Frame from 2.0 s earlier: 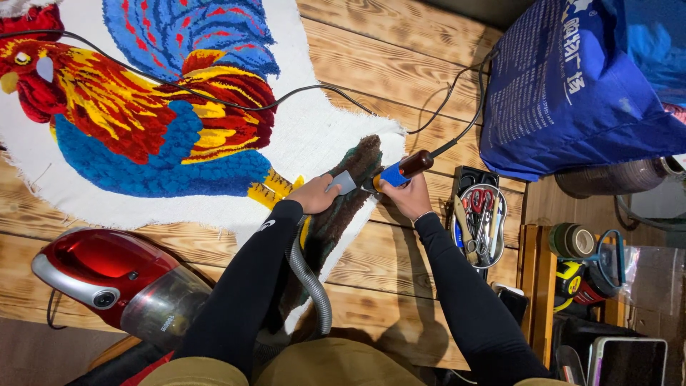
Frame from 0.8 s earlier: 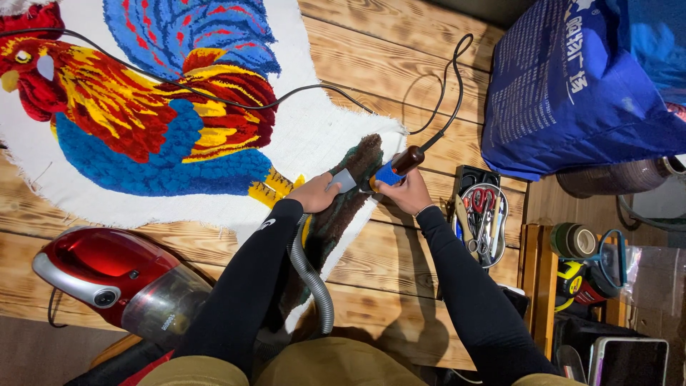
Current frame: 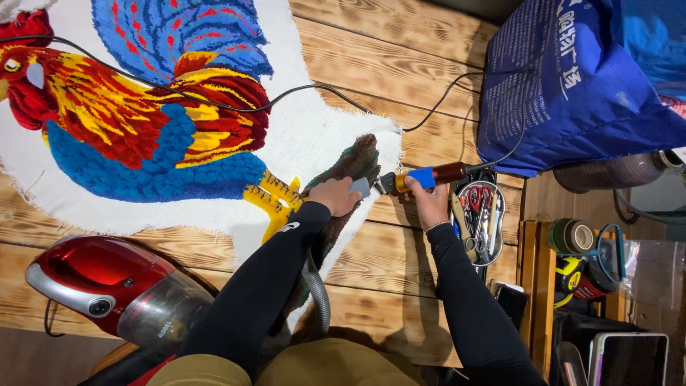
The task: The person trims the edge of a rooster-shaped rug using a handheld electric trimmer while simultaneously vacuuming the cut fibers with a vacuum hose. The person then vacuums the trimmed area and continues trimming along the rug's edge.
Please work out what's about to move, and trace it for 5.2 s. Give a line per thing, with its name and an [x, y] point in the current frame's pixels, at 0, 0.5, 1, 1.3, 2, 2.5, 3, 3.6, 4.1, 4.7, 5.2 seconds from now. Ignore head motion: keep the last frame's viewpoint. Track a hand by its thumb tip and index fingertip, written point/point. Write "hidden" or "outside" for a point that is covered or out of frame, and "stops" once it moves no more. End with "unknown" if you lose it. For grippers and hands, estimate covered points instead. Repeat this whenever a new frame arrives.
red and gold electric trimmer with blue tape: [422, 178] [424, 176] [416, 183] [414, 186] [415, 189] [414, 190] [411, 189] [408, 178] [411, 172] [416, 189] [412, 190]
left hand: [358, 194]/[348, 181] [355, 186]/[343, 179] [347, 185]/[338, 177] [345, 186]/[337, 178] [344, 183]/[333, 177] [344, 190]/[337, 182] stops
right hand: [410, 178]/[420, 174] [412, 175]/[422, 171] [405, 181]/[408, 182] [404, 185]/[407, 184] [406, 187]/[408, 187] [405, 190]/[410, 188] [401, 189]/[405, 186] [398, 184]/[397, 175] [402, 180]/[403, 173] [406, 189]/[406, 190] [401, 191]/[402, 192]

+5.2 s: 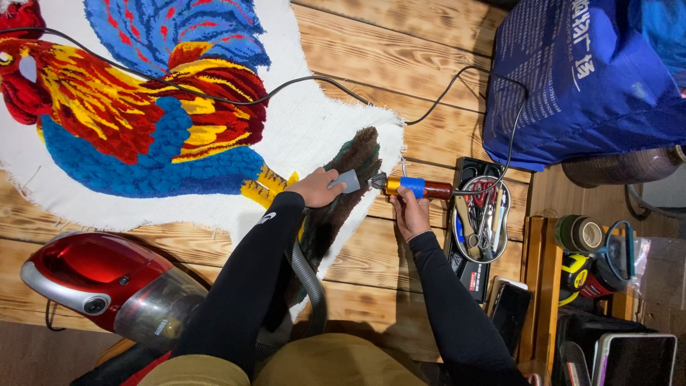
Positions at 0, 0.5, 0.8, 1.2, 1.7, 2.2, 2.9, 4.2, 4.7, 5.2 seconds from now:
red and gold electric trimmer with blue tape: [413, 187] [410, 185] [409, 180] [406, 170] [407, 170] [424, 159] [434, 153] [438, 154] [396, 166] [379, 180]
grey vacuum hose with nozzle: [301, 268] [300, 269] [301, 268] [302, 268] [303, 268] [313, 277] [353, 274] [409, 293] [416, 295] [419, 305]
left hand: [342, 186]/[335, 179] [342, 184]/[334, 177] [342, 183]/[334, 178] [342, 182]/[334, 177] [342, 183]/[334, 177] [362, 185]/[351, 175] [390, 186]/[378, 187] [392, 211]/[383, 217] [396, 220]/[386, 220] [399, 222]/[387, 223]
right hand: [402, 187]/[402, 188] [399, 186]/[400, 187] [398, 183]/[402, 180] [396, 177]/[400, 172] [399, 176]/[400, 171] [416, 158]/[417, 157] [428, 149]/[426, 148] [434, 150]/[426, 151] [387, 170]/[395, 157] [370, 192]/[373, 173]

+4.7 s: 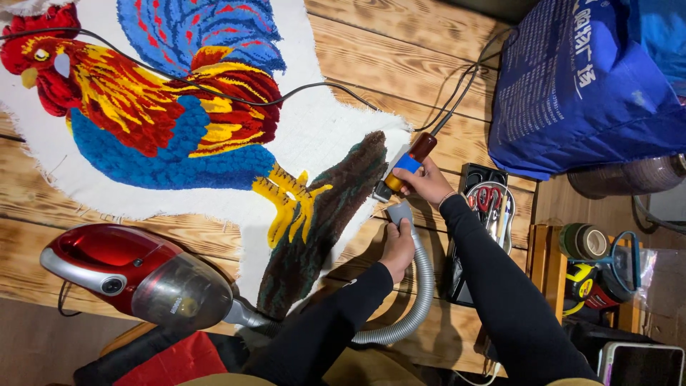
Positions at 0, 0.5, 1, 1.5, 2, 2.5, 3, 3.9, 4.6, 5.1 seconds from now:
red and gold electric trimmer with blue tape: [406, 167] [389, 181] [425, 153] [438, 156] [430, 156] [424, 167] [418, 168] [418, 170] [424, 176] [417, 181]
grey vacuum hose with nozzle: [423, 296] [426, 306] [420, 303] [411, 300] [329, 264] [322, 267] stops
left hand: [405, 220]/[395, 222] [408, 222]/[396, 225] [397, 216]/[387, 218] [402, 210]/[405, 222] [361, 167]/[348, 165] [359, 173]/[349, 172] stops
right hand: [397, 171]/[405, 159] [380, 191]/[384, 174] [415, 155]/[423, 150] [430, 153]/[435, 152] [422, 149]/[424, 151] [413, 161]/[412, 163] [407, 167]/[408, 166] [409, 168]/[409, 168] [416, 170]/[417, 173] [409, 175]/[410, 177]

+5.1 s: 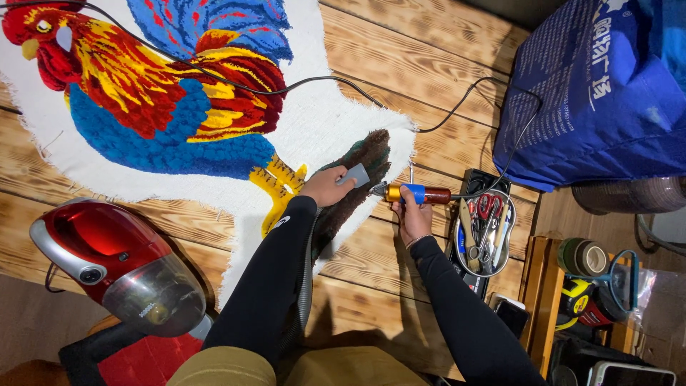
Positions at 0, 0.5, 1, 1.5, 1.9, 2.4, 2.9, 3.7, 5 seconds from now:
grey vacuum hose with nozzle: [307, 279] [306, 280] [306, 279] [305, 279] [305, 279] [296, 290] stops
left hand: [354, 182]/[344, 180] [354, 182]/[344, 180] [354, 181]/[345, 175] [353, 180]/[344, 170] [354, 179]/[344, 170] [346, 194]/[334, 190] [339, 195]/[332, 183] [340, 195]/[334, 188] [339, 188]/[332, 182]

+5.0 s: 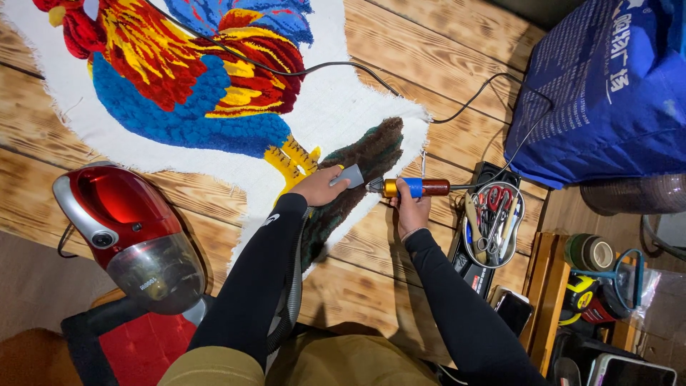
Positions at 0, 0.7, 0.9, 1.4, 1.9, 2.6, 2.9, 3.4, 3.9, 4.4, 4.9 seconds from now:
red and gold electric trimmer with blue tape: [411, 188] [422, 183] [418, 182] [429, 181] [424, 179] [414, 180] [409, 182] [432, 166] [427, 166] [420, 160] [428, 178]
grey vacuum hose with nozzle: [296, 283] [297, 283] [296, 283] [296, 283] [296, 283] [296, 281] [297, 281] [296, 286] [298, 278] [299, 274] [305, 264]
left hand: [348, 182]/[341, 176] [350, 183]/[343, 178] [350, 183]/[343, 177] [350, 184]/[344, 175] [350, 183]/[344, 173] [348, 178]/[340, 173] [348, 178]/[340, 172] [361, 189]/[351, 181] [365, 192]/[359, 178] [365, 193]/[363, 181] [364, 187]/[357, 178]
right hand: [401, 180]/[406, 181] [412, 173]/[422, 178] [407, 172]/[418, 176] [419, 170]/[431, 176] [414, 168]/[426, 174] [403, 172]/[416, 174] [397, 175]/[410, 176] [426, 155]/[430, 157] [443, 149]/[423, 159] [421, 140]/[417, 157] [416, 160]/[432, 170]

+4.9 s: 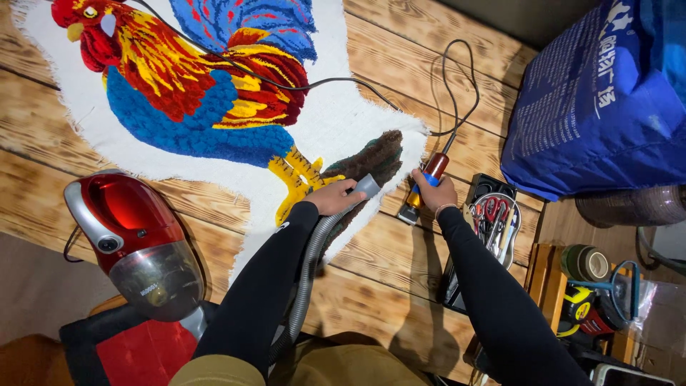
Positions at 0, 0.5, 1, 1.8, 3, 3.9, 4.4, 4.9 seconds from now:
red and gold electric trimmer with blue tape: [424, 187] [432, 217] stops
grey vacuum hose with nozzle: [307, 270] [320, 290] [368, 297] [346, 303] [321, 312] [339, 275] [351, 297] [359, 297]
red handheld vacuum cleaner: [134, 244] [134, 244] [173, 240] [200, 365] outside outside outside outside
left hand: [365, 195]/[358, 188] [369, 203]/[359, 202] [128, 221]/[83, 222] outside [241, 290]/[232, 283] outside/[172, 385] outside [75, 243]/[47, 242]
right hand: [414, 172]/[429, 182] [354, 228]/[353, 228] [418, 210]/[410, 212] [393, 221]/[388, 226] [362, 251]/[344, 262] [386, 207]/[365, 217] [376, 222]/[375, 231] [418, 233]/[426, 235]

